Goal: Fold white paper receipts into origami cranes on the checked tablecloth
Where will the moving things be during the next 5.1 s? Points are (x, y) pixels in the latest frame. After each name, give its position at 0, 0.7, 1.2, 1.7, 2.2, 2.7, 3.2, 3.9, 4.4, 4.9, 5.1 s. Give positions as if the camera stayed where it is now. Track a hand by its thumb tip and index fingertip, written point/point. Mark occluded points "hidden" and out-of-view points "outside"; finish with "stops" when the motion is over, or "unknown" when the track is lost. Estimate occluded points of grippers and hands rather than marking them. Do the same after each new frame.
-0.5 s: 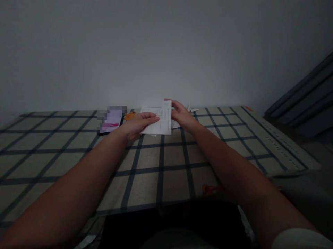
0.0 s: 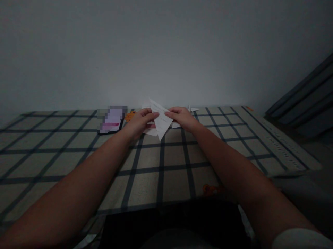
white paper receipt folded into a triangle: (162, 120) (164, 121) (164, 121) (165, 121) (167, 123) (164, 123) (166, 127) (162, 123) (161, 122) (158, 113) (158, 111)
left hand: (159, 115)/(156, 114) (157, 111)/(155, 112) (156, 111)/(153, 114) (154, 110)/(154, 112) (152, 111)/(152, 113) (156, 114)/(154, 114) (160, 117)/(158, 117) (154, 113)/(152, 113) (150, 106)/(152, 111) (158, 117)/(157, 118) (157, 115)/(155, 118)

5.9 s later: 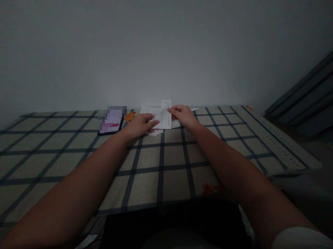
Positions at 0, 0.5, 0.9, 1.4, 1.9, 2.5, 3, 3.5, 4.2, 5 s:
white paper receipt folded into a triangle: (163, 120) (164, 120) (164, 122) (163, 123) (161, 122) (159, 137) (158, 140) stops
left hand: (160, 123)/(156, 127) (160, 123)/(155, 128) (161, 125)/(155, 129) (161, 121)/(159, 124) (160, 118)/(160, 121) (160, 117)/(159, 120) (161, 121)/(160, 123) (159, 121)/(158, 125) (159, 122)/(157, 126) (160, 121)/(158, 124)
right hand: (167, 110)/(168, 113) (168, 107)/(169, 112) (171, 105)/(170, 110) (169, 104)/(168, 111) (168, 107)/(170, 109) (161, 117)/(162, 117) (162, 120)/(161, 121) stops

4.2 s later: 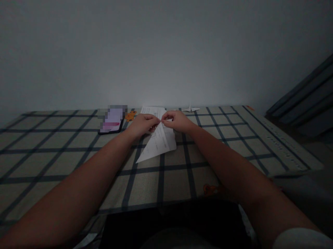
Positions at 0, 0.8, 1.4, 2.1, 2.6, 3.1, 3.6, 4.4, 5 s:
white paper receipt folded into a triangle: (159, 142) (158, 140) (158, 139) (157, 138) (157, 136) (157, 136) (156, 135) (156, 133) (155, 132)

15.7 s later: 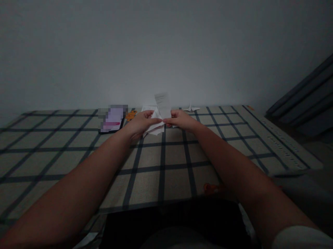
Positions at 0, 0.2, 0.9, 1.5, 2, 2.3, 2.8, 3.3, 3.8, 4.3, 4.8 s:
white paper receipt folded into a triangle: (156, 122) (155, 122) (155, 122) (154, 121) (151, 117) (151, 117) (151, 117) (150, 115) (159, 113) (156, 109) (158, 111)
narrow white receipt strip: (164, 107) (165, 107) (163, 105) (167, 106) (177, 101) (176, 111) (175, 118) (175, 123) stops
left hand: (163, 122)/(164, 116) (162, 121)/(163, 115) (162, 122)/(164, 116) (162, 121)/(163, 115) (158, 116)/(157, 111) (158, 115)/(156, 109) (158, 114)/(156, 109) (153, 105)/(158, 110) (157, 112)/(153, 105) (154, 111)/(149, 100) (156, 112)/(149, 100)
right hand: (163, 122)/(164, 122) (163, 120)/(164, 120) (164, 121)/(166, 122) (163, 120)/(165, 121) (169, 109)/(171, 113) (174, 113)/(178, 123) (174, 115)/(182, 121) unknown

